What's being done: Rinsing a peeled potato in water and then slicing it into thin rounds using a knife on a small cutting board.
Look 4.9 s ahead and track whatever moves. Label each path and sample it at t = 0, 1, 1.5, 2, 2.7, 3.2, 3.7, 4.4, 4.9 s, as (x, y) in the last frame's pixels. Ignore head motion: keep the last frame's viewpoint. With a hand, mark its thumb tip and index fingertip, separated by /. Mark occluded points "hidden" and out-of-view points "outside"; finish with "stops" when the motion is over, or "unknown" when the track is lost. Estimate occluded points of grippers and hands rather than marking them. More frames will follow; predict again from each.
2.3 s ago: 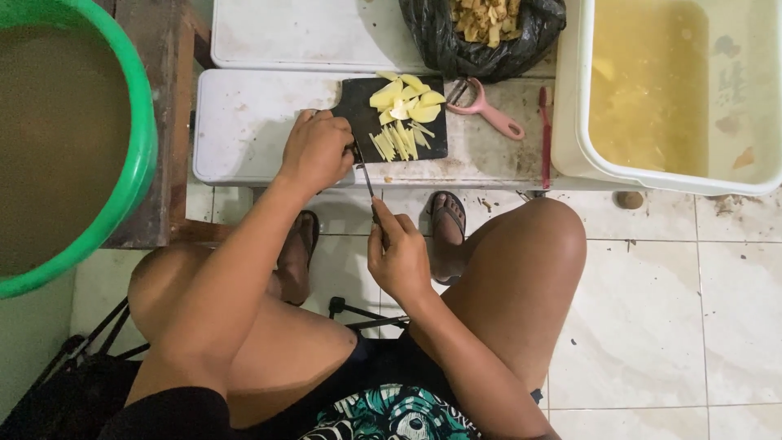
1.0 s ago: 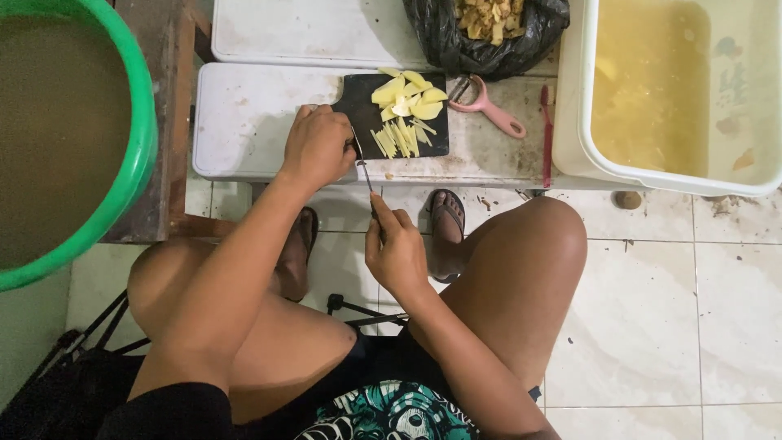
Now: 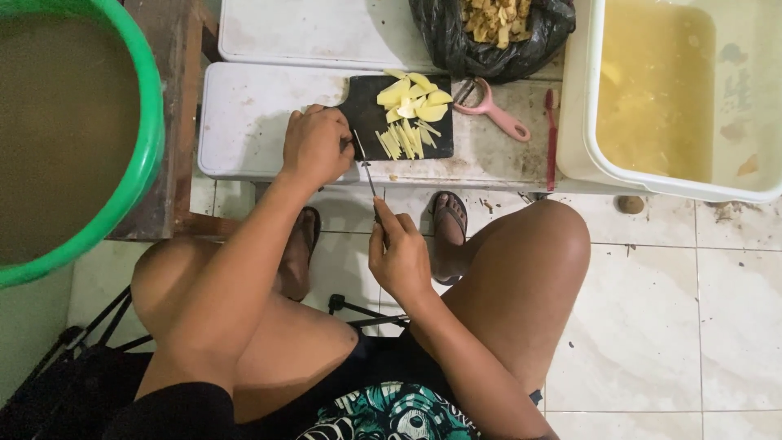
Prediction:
small kitchen knife: (370, 181) (398, 183) (420, 185) (409, 182) (450, 164) (424, 170) (404, 180) (389, 178) (390, 175)
thin potato slice: hidden hidden hidden hidden (399, 114) (365, 136) (367, 142) (364, 136) (373, 137)
left hand: (347, 146)/(347, 142) (355, 138)/(364, 136) (408, 172)/(400, 149) (410, 145)/(406, 132) (400, 120)/(397, 114) (362, 115)/(366, 112) (364, 129)/(362, 123) (355, 144)/(360, 135) (369, 147)/(365, 146)
right hand: (383, 228)/(378, 202) (409, 231)/(405, 205) (427, 224)/(416, 202) (416, 225)/(411, 199) (450, 210)/(460, 180) (430, 215)/(436, 185) (413, 223)/(413, 197) (396, 221)/(396, 195) (399, 219)/(396, 193)

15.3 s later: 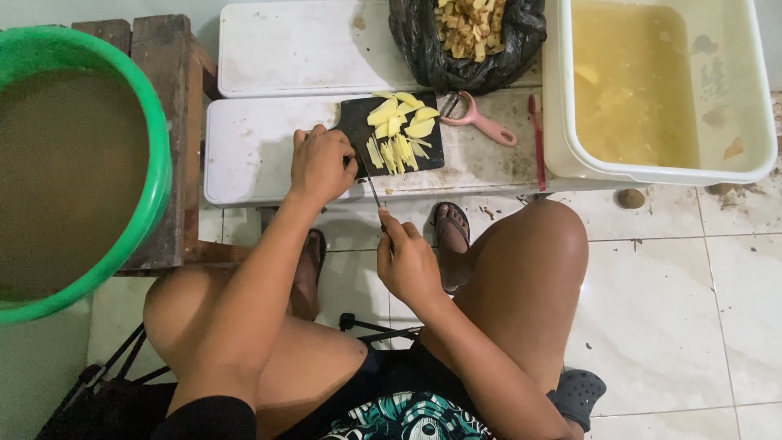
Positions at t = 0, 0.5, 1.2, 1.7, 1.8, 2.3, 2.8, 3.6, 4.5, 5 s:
small kitchen knife: (375, 194) (387, 200) (387, 198) (409, 197) (407, 195) (399, 197) (425, 178) (421, 184) (399, 193) (381, 193)
thin potato slice: hidden hidden hidden hidden hidden hidden (379, 114) (379, 114) (356, 166) (360, 157)
left hand: (351, 160)/(351, 159) (352, 160)/(351, 166) (347, 156)/(353, 149) (358, 164)/(377, 148) (361, 170)/(380, 152) (361, 163)/(382, 145) (385, 120)/(381, 108) (385, 120)/(385, 110) (349, 156)/(359, 131) (352, 147)/(354, 131)
right hand: (389, 237)/(380, 213) (402, 244)/(396, 220) (402, 242)/(395, 218) (419, 235)/(406, 213) (418, 234)/(405, 214) (412, 238)/(399, 215) (431, 225)/(431, 198) (433, 222)/(431, 197) (415, 225)/(411, 202) (391, 232)/(390, 207)

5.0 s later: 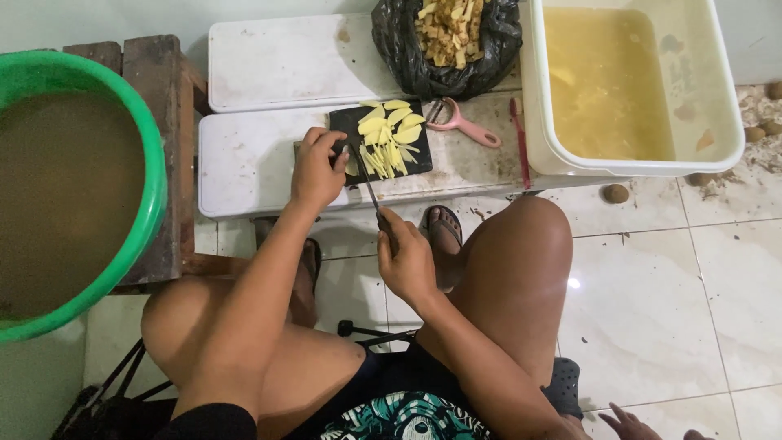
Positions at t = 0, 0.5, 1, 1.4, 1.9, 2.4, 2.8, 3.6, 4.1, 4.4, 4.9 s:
left hand: (342, 154)/(344, 139) (344, 173)/(345, 169) (346, 175)/(345, 165) (345, 174)/(345, 165) (343, 176)/(347, 161) (343, 172)/(343, 167) stops

